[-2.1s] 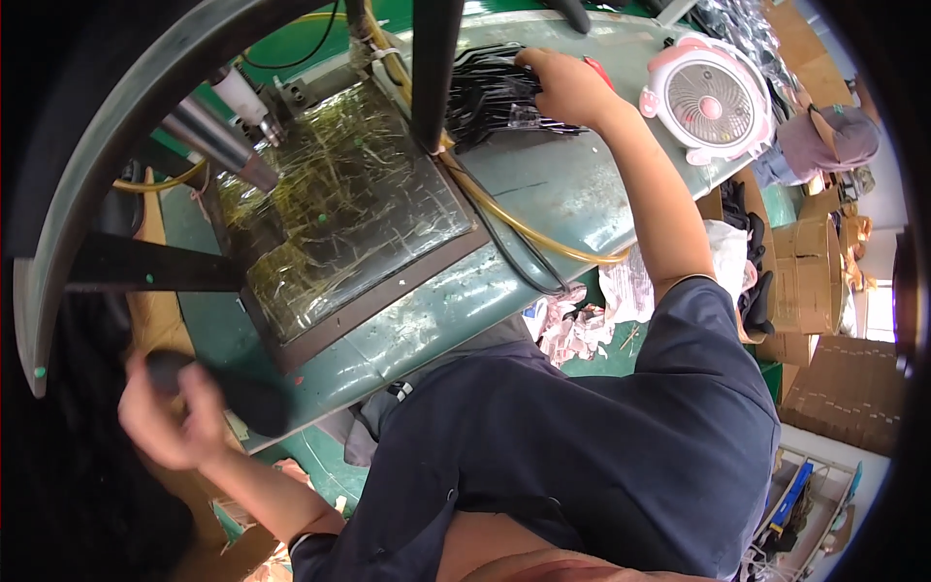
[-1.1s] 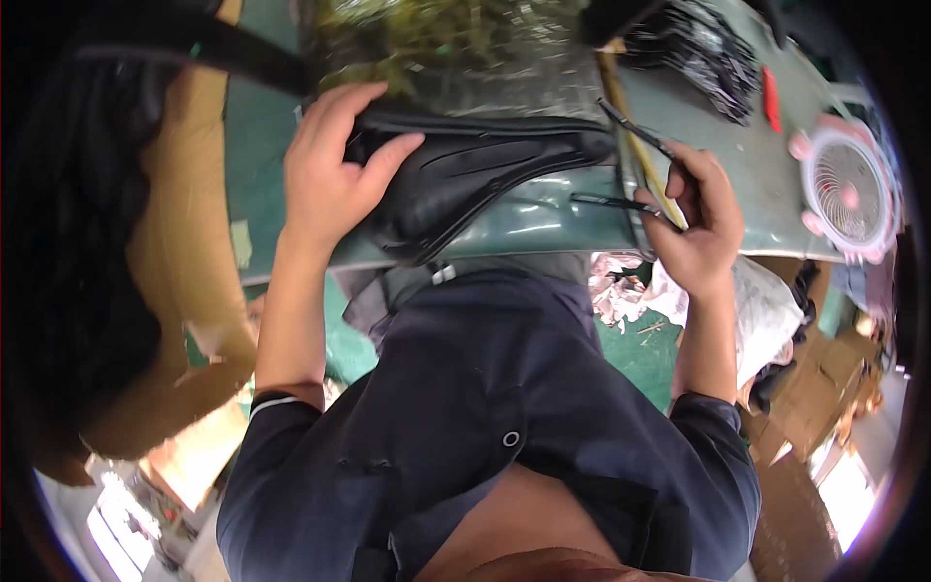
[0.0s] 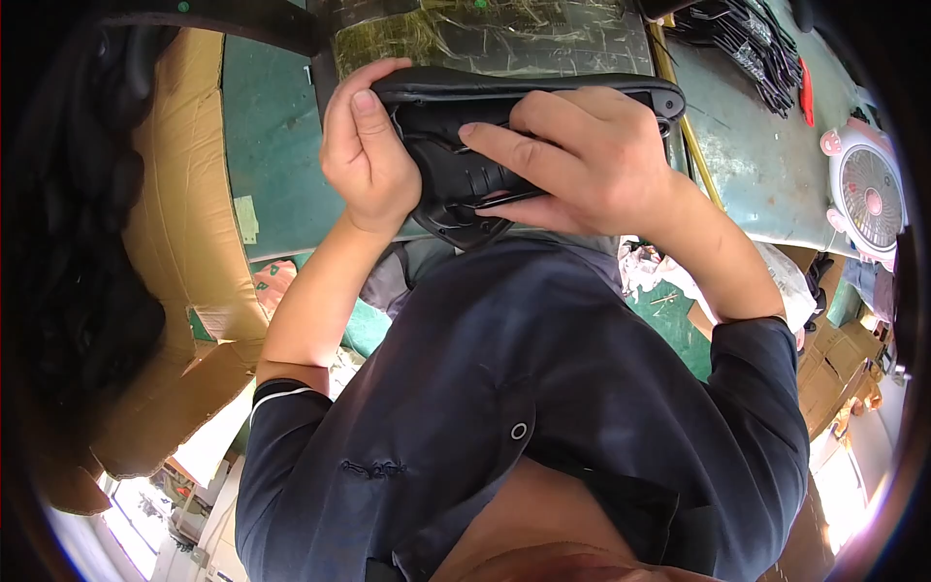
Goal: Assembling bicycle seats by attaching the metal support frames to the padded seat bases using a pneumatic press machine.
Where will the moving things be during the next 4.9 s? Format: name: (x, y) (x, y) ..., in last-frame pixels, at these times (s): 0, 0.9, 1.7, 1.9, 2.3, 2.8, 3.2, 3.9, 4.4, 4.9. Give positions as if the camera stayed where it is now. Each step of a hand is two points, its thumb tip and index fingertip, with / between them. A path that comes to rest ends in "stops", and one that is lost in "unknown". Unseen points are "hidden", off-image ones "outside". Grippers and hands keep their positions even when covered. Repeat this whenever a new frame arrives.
black bicycle saddle: (495, 138) outside outside (510, 17) (706, 84) hidden hidden hidden hidden hidden
black metal saddle rail: (531, 167) outside hidden hidden hidden hidden hidden hidden hidden hidden
large cardboard box of saddles: (131, 262) (131, 262) (131, 262) (131, 262) (131, 262) (70, 220) (84, 195) (112, 268) (77, 230) (77, 230)
left hand: (358, 88)/(389, 66) (462, 18)/(435, 40) (486, 13)/outside (464, 33)/outside (515, 62)/(502, 31) (279, 190)/(253, 167) (250, 210)/(223, 198) (261, 323)/(234, 299) (178, 118)/(138, 129) (216, 95)/(158, 104)
right hand: (509, 201)/(476, 134) (506, 32)/outside outside (592, 12)/outside (640, 94)/(669, 54) unknown

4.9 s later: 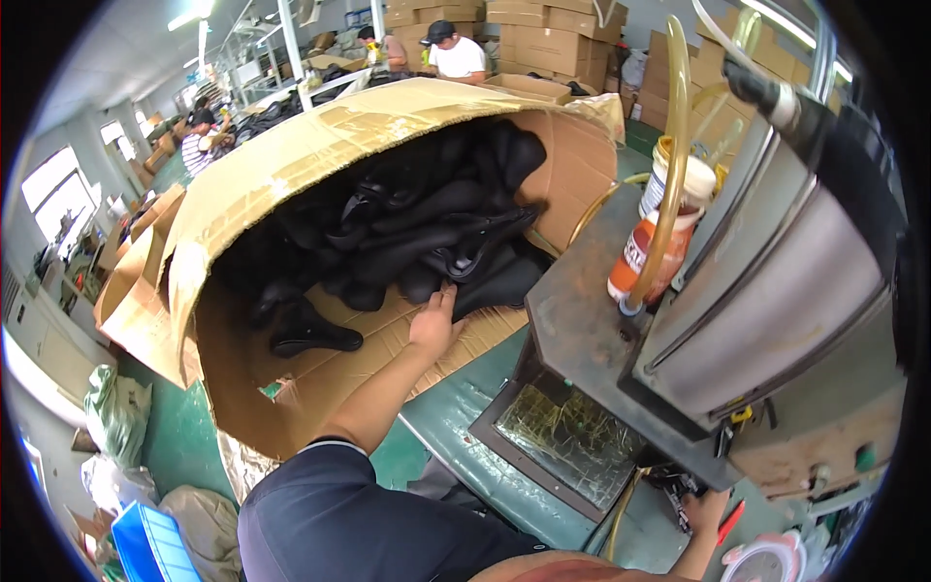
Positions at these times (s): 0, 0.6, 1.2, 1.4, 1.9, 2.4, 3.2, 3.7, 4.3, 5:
black bicycle saddle: (498, 288) (474, 398) (525, 445) (556, 462) (544, 463) (544, 465) (543, 464) (579, 434) (597, 420) (655, 529)
black metal saddle rail: hidden (703, 519) (627, 510) (589, 498) (552, 477) (548, 479) (540, 469) (581, 419) (600, 406) (659, 501)
left hand: (465, 323)/(449, 283) (475, 392)/(482, 352) (501, 409)/(511, 389) (542, 422)/(547, 405) (521, 406)/(530, 401) (516, 409)/(528, 405) (518, 413)/(529, 406) (547, 436)/(542, 427) (575, 415)/(575, 396) (563, 450)/(577, 452)
right hand: (690, 492)/(709, 470) (689, 515)/(712, 507) (611, 529)/(643, 510) (572, 515)/(612, 487) (534, 487)/(561, 461) (533, 493)/(553, 464) (529, 482)/(545, 450) (559, 450)/(602, 433) (584, 422)/(628, 415) (614, 502)/(649, 491)

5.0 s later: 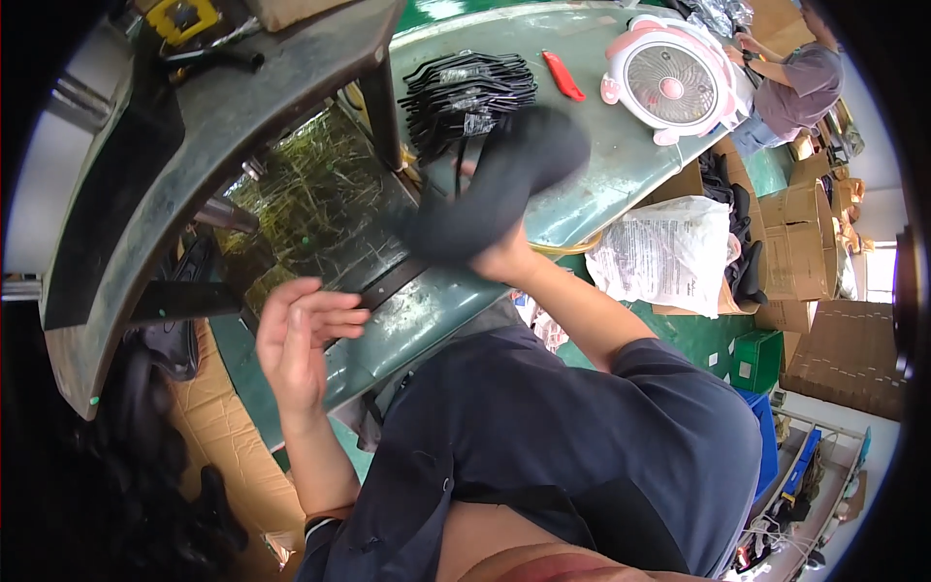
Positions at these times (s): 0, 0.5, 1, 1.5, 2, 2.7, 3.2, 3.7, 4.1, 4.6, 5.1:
black bicycle saddle: (175, 335) (175, 335) (171, 361) (247, 400) (266, 413) (347, 349) (340, 349) (341, 348) (324, 288) (291, 243) (303, 254)
black metal saddle rail: hidden hidden hidden (518, 136) (483, 245) (384, 324) (372, 332) (358, 329) (321, 256) (276, 219) hidden
left hand: (300, 310)/(319, 281) (213, 335)/(187, 327) (196, 351)/(171, 349) (235, 417)/(219, 415) (236, 419)/(223, 413) (278, 333)/(285, 314) (272, 335)/(284, 310) (275, 332)/(284, 309) (320, 303)/(277, 300) (291, 248)/(285, 261) (312, 260)/(291, 255)
right hand: (435, 225)/(438, 174) (489, 103)/(472, 81) (489, 122)/(476, 93) (538, 129)/(523, 133) (483, 215)/(463, 205) (394, 308)/(379, 301) (365, 321)/(353, 319) (348, 320)/(337, 318) (306, 251)/(303, 198) (307, 238)/(295, 195) (361, 209)/(349, 172)

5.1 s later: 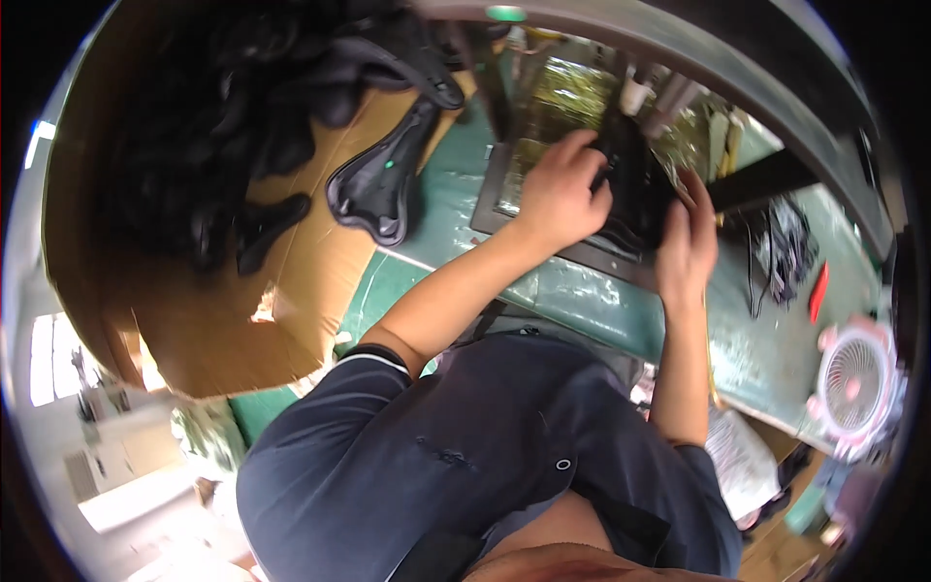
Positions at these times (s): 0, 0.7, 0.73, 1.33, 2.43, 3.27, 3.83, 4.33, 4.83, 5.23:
black bicycle saddle: (384, 172) (384, 172) (384, 172) (538, 214) (569, 259) (565, 252) (609, 178) (620, 162) (641, 257) (820, 249)
black metal saddle rail: (758, 265) (758, 265) (758, 265) (748, 290) (589, 278) (576, 265) (611, 159) (623, 146) hidden hidden
left hand: (602, 184)/(595, 163) (444, 169)/(428, 137) (431, 175)/(414, 143) (518, 264)/(523, 239) (512, 179)/(535, 177) (518, 184)/(536, 181) (592, 193)/(572, 171) (601, 171)/(587, 142) (609, 216)/(613, 196) (331, 185)/(331, 170)
right hand: (669, 205)/(685, 173) (812, 227)/(824, 230) (792, 236)/(813, 230) (729, 306)/(764, 259) (572, 301)/(587, 252) (566, 290)/(567, 238) (609, 203)/(636, 170) (609, 174)/(671, 149) (673, 252)/(704, 211) (817, 223)/(822, 219)

